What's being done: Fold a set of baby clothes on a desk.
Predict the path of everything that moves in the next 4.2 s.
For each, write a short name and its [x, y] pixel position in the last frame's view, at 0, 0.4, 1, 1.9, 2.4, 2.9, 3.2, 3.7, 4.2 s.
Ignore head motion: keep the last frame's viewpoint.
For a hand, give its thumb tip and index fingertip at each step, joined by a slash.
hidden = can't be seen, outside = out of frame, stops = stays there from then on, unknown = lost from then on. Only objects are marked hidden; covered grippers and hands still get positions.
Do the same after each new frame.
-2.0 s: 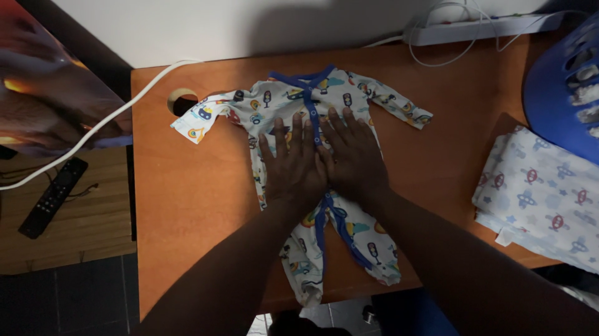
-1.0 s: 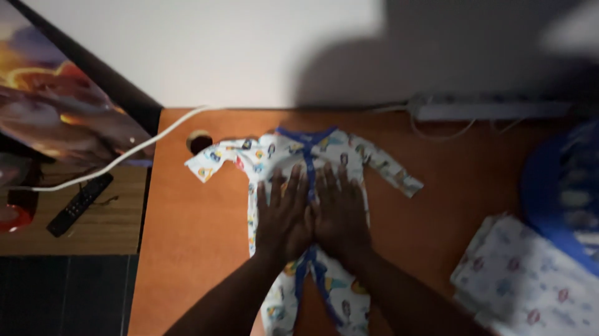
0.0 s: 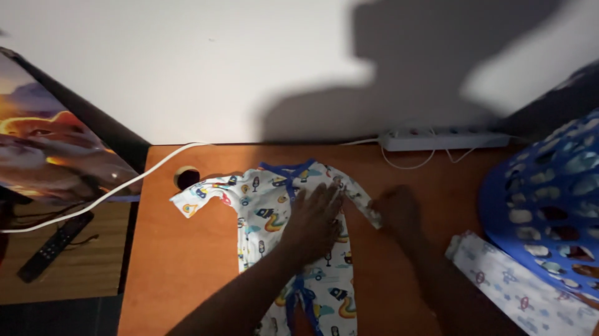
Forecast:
white printed baby sleepsuit with blue trim: [296, 245] [294, 244] [288, 249] [283, 248] [276, 250] [280, 252] [276, 254] [281, 250] [285, 238]
left hand: [337, 221]/[340, 190] [337, 224]/[340, 185] [295, 204]/[289, 190] [190, 197]/[183, 191] [235, 184]/[243, 177] [235, 214]/[242, 196] [237, 237]/[246, 229] [249, 318]/[257, 307] [254, 303]/[257, 295]
right hand: [376, 203]/[383, 186] [374, 183]/[377, 170] [296, 175]/[302, 170] [239, 190]/[235, 183] [233, 182]/[229, 177] [271, 198]/[280, 186] [285, 205]/[292, 197] [329, 321]/[313, 292] [312, 287]/[307, 282]

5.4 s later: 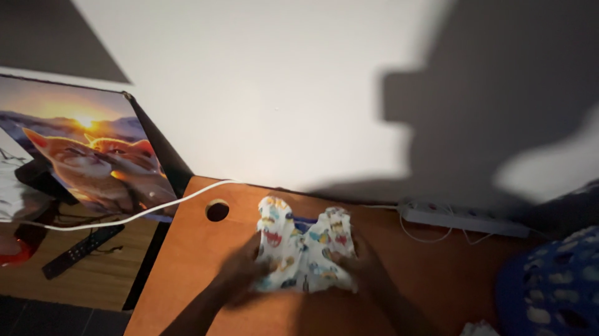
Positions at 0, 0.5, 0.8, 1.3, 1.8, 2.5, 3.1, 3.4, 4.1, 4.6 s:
left hand: [273, 266]/[276, 233] [283, 239]/[283, 227] [304, 251]/[296, 224] [306, 248]/[297, 221] [304, 251]/[290, 219] [305, 248]/[292, 219] [303, 249]/[289, 221] [302, 251]/[288, 219] [303, 246]/[287, 217] [302, 244]/[287, 216]
right hand: [333, 252]/[333, 231] [312, 259]/[326, 234] [310, 246]/[322, 224] [309, 245]/[326, 218] [307, 252]/[327, 226] [308, 249]/[325, 225] [308, 250]/[323, 225] [307, 250]/[322, 226] [310, 247]/[323, 221] [312, 246]/[321, 222]

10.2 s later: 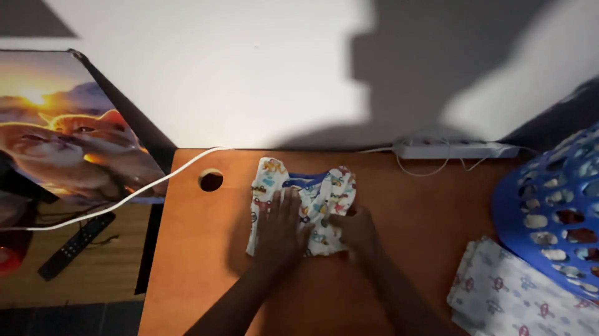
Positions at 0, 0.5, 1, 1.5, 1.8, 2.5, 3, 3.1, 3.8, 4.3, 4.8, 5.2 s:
white printed baby sleepsuit with blue trim: [304, 213] [283, 202] [272, 212] [254, 211] [259, 214] [262, 202] [275, 225] [289, 229] [383, 251] outside outside outside
left hand: [312, 227]/[294, 194] [286, 212]/[273, 188] [267, 198]/[270, 191] [248, 200]/[254, 184] [246, 202]/[253, 192] [260, 206]/[238, 185] [277, 211]/[283, 212] [286, 214]/[292, 214] [360, 237]/[370, 226] [507, 330]/[504, 308] outside outside
right hand: [328, 218]/[336, 215] [284, 221]/[280, 203] [281, 219]/[287, 208] [268, 203]/[273, 191] [266, 209]/[273, 194] [277, 198]/[273, 179] [289, 209]/[290, 214] [304, 210]/[306, 207] [422, 274]/[422, 251] outside outside outside

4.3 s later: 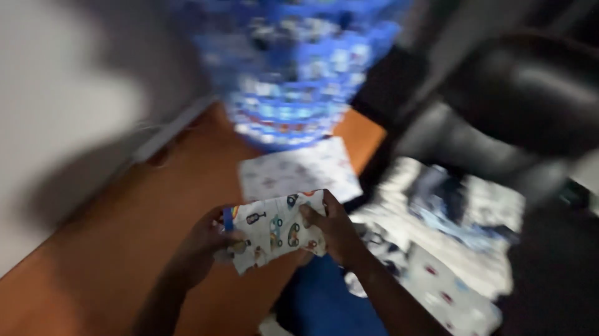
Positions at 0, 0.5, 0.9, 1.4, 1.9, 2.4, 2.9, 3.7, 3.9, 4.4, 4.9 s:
white printed baby sleepsuit with blue trim: [277, 229] [421, 255] [452, 271] [461, 274] stops
white baby pants with small grey print: hidden [360, 221] [360, 221] [360, 221] [360, 221] [359, 225] [432, 204] [284, 239] [246, 276] [140, 335] outside
left hand: [235, 229]/[240, 210] [394, 227]/[391, 221] [428, 240]/[426, 235] [434, 241]/[429, 219] [463, 259]/[472, 233] [350, 268]/[349, 245] [368, 281]/[362, 250] [270, 222]/[291, 210] [220, 238]/[245, 225] [106, 333]/[140, 311] outside
right hand: [301, 209]/[301, 200] [459, 254]/[456, 249] [492, 278]/[488, 279] [503, 288]/[513, 285] [470, 263]/[494, 246] [369, 254]/[378, 214] [467, 225]/[462, 197] [352, 241]/[339, 228] [316, 268]/[284, 234] [187, 326]/[156, 298] [139, 315]/[131, 288]

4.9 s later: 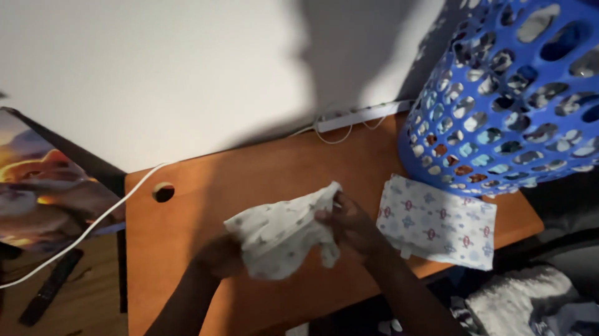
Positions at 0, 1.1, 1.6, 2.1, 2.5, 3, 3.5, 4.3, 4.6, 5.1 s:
white baby pants with small grey print: [284, 233] [285, 193] [274, 166] [283, 185] [322, 205] [431, 213] outside outside outside outside
left hand: [268, 226]/[278, 216] [280, 204]/[284, 187] [283, 170]/[279, 170] [275, 184]/[281, 166] [307, 196]/[301, 164] [389, 209]/[400, 191] [513, 257]/[514, 203] outside outside outside
right hand: [320, 213]/[315, 194] [321, 197]/[326, 168] [287, 207]/[297, 191] [291, 215]/[290, 189] [323, 190]/[323, 167] [402, 221]/[428, 178] [530, 299]/[580, 259] outside outside outside

